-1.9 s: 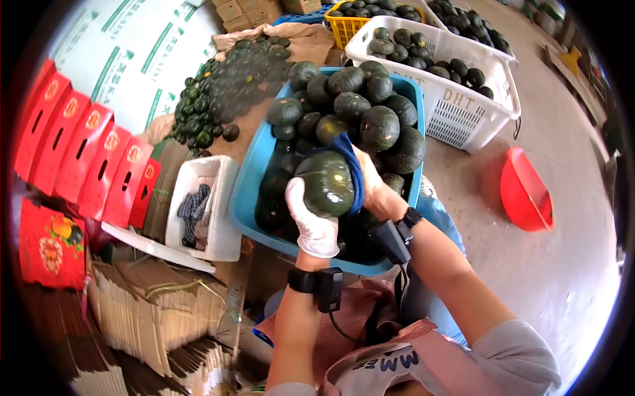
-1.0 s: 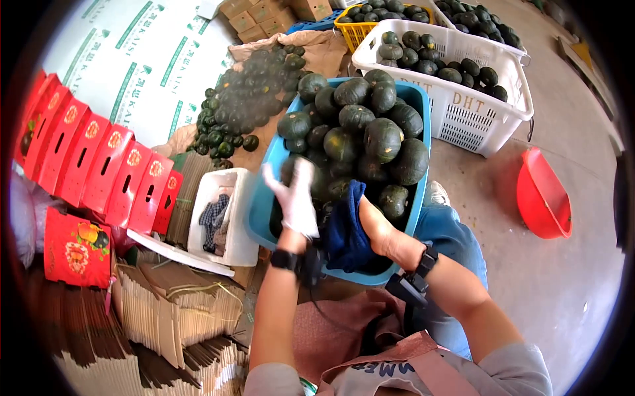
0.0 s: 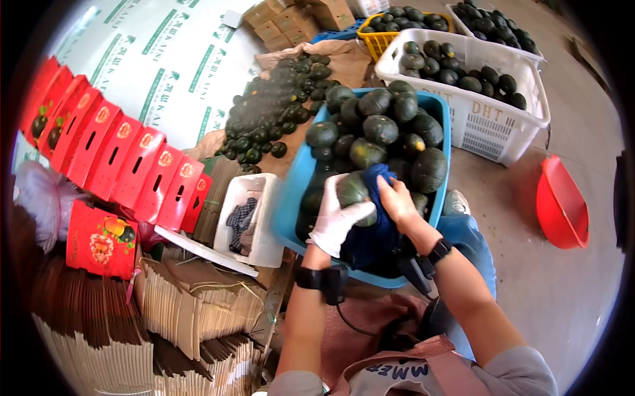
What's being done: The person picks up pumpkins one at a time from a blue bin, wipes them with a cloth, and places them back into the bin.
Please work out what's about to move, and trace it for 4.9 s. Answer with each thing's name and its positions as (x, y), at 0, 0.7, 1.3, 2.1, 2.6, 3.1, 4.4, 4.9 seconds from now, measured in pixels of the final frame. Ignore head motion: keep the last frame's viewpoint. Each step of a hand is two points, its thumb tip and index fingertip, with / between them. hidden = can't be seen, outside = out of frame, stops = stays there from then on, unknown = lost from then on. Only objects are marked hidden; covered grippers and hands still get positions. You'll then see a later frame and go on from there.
blue cloth: (377, 223) (378, 221) (367, 233) (365, 216) (364, 225) (381, 220) (385, 221) (370, 238)
striped dark green pumpkin: (356, 196) (350, 204) (341, 204) (343, 213) (341, 212) (359, 220) (360, 210) (339, 198)
left hand: (371, 202)/(351, 175) (362, 207)/(328, 187) (316, 191)/(332, 180) (341, 191)/(334, 186) (320, 197)/(331, 184) (352, 211)/(351, 190) (377, 225)/(343, 192) (347, 198)/(332, 177)
right hand: (375, 173)/(381, 177) (363, 170)/(349, 181) (365, 202)/(362, 204) (364, 190)/(364, 190) (360, 199)/(364, 201) (359, 186)/(352, 192) (389, 179)/(369, 185) (372, 198)/(352, 206)

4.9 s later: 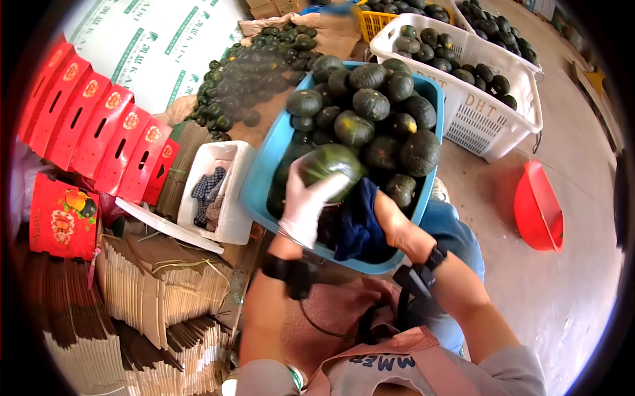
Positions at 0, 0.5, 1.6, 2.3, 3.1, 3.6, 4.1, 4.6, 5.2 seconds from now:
blue cloth: (357, 220) (351, 207) (366, 180) (368, 195) (360, 163) (348, 164) (364, 188) (370, 182) (370, 203)
large dark green pumpkin: hidden hidden (357, 200) (338, 186) (340, 175) (334, 189) (343, 179) (343, 179) (348, 179)
left hand: (341, 173)/(322, 148) (312, 165)/(284, 157) (361, 196)/(353, 165) (341, 188)/(331, 162) (323, 172)/(317, 152) (322, 162)/(324, 153) (331, 178)/(323, 151) (335, 170)/(329, 153) (331, 176)/(329, 151)
right hand: (363, 175)/(339, 182) (348, 205)/(344, 202) (347, 159)/(336, 168) (361, 154)/(357, 158) (361, 151)/(345, 157) (336, 165)/(342, 169) (359, 155)/(342, 159) (362, 148)/(353, 148) (377, 151)/(353, 155)

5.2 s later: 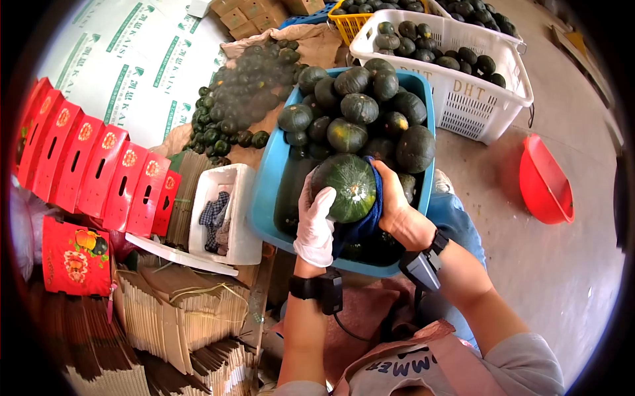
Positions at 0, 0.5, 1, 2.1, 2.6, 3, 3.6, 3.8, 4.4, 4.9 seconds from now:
blue cloth: (369, 208) (370, 182) (360, 189) (359, 181) (346, 194) (336, 188) (360, 159) (372, 151) (379, 152) (356, 191)
large dark green pumpkin: (343, 188) (342, 183) (323, 187) hidden hidden hidden hidden hidden hidden hidden
small glossy green pumpkin: hidden hidden hidden hidden hidden hidden hidden hidden (300, 199) (327, 179)
left hand: (325, 188)/(321, 163) (348, 191)/(326, 164) (339, 199)/(299, 171) (307, 151)/(320, 147) (294, 158)/(305, 157) (300, 143)/(309, 138) (288, 195)/(280, 190) (298, 210)/(283, 202) (293, 186)/(299, 184) (315, 166)/(332, 160)
right hand: (369, 155)/(346, 163) (371, 154)/(355, 156) (353, 179)/(347, 189) (419, 123)/(360, 123) (358, 147)/(345, 157) (363, 170)/(381, 175) (383, 115)/(356, 119) (397, 112)/(366, 111) (356, 157)/(354, 135) (332, 191)/(332, 173)

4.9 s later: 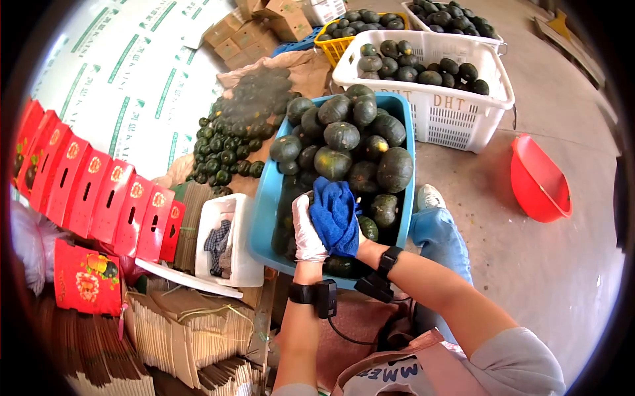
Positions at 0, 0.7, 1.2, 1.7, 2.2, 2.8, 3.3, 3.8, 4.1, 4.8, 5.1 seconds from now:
blue cloth: (335, 215) (327, 208) (327, 218) (339, 198) (355, 197) (369, 192) (357, 203) (360, 196) (357, 207) (351, 221) (360, 217)
small glossy green pumpkin: (311, 206) hidden hidden (304, 209) (320, 209) (328, 204) (325, 216) (329, 212) (325, 214) (250, 143) hidden
left hand: (298, 195)/(314, 188) (289, 205)/(299, 193) (290, 204)/(312, 191) (299, 208)/(291, 183) (336, 222)/(311, 179) (353, 222)/(323, 182) (335, 212)/(325, 187) (338, 211)/(326, 192) (344, 217)/(315, 194) (286, 151)/(291, 156) (333, 158)/(310, 153)
right hand: (313, 216)/(313, 201) (300, 204)/(310, 208) (299, 221)/(300, 208) (324, 191)/(321, 185) (341, 178)/(334, 178) (341, 179)/(341, 179) (340, 186)/(336, 189) (347, 174)/(340, 176) (346, 180)/(332, 185) (357, 202)/(350, 202) (360, 200)/(348, 199)

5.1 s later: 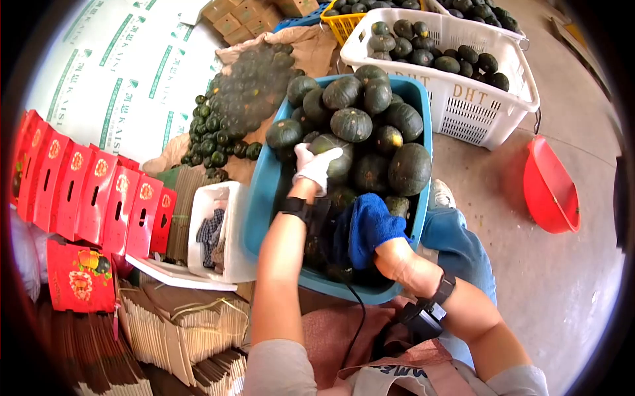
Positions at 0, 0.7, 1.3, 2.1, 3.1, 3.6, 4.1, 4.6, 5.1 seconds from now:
blue cloth: (369, 229) (364, 233) (364, 237) (363, 198) (356, 216) (331, 234) (349, 214) (356, 218) (363, 217)
green pumpkin with yellow patch: (331, 156) (289, 199) (299, 202) (330, 210) (306, 210) (297, 222) (304, 221) (313, 232) (310, 215)
left hand: (338, 150)/(312, 141) (289, 217)/(270, 207) (304, 208)/(285, 192) (338, 211)/(297, 192) (311, 209)/(278, 199) (293, 206)/(285, 196) (306, 204)/(293, 194) (339, 249)/(309, 199) (319, 230)/(286, 194)
right hand: (371, 209)/(356, 206) (354, 218)/(346, 219) (351, 227)/(347, 226) (343, 175)/(326, 178) (346, 186)/(328, 180) (329, 219)/(332, 214) (314, 198)/(320, 196) (326, 215)/(330, 212) (343, 185)/(325, 183)

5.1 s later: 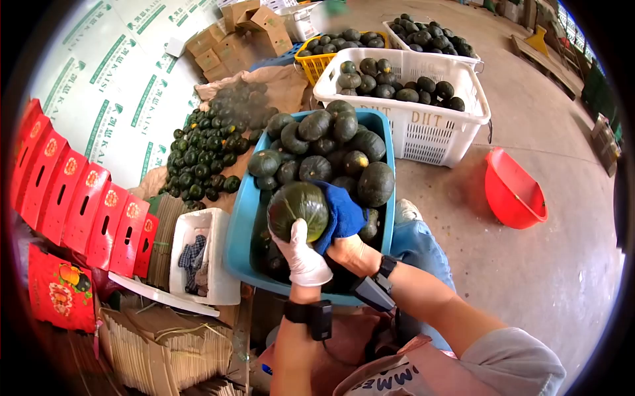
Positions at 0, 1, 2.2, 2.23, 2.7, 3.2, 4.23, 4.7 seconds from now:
blue cloth: (340, 213) (319, 243) (346, 219) (344, 220) (319, 220) (333, 221) (328, 215) (324, 217)
green pumpkin with yellow patch: (298, 211) (238, 181) hidden hidden hidden hidden hidden hidden
gray-green pumpkin: (264, 163) (264, 163) (275, 197) (278, 201) (317, 248) (301, 224) (297, 230) (291, 226)
left hand: (305, 223)/(276, 200) (220, 186)/(238, 177) (281, 185)/(271, 178) (276, 189)/(275, 185) (313, 242)/(304, 221) (297, 222)/(276, 209) (288, 225)/(284, 216) (283, 229)/(291, 213)
right hand: (322, 187)/(308, 188) (309, 219)/(302, 235) (333, 197)/(327, 204) (327, 200)/(327, 206) (302, 227)/(295, 219) (315, 199)/(303, 205) (306, 198)/(296, 203) (302, 209)/(300, 209)

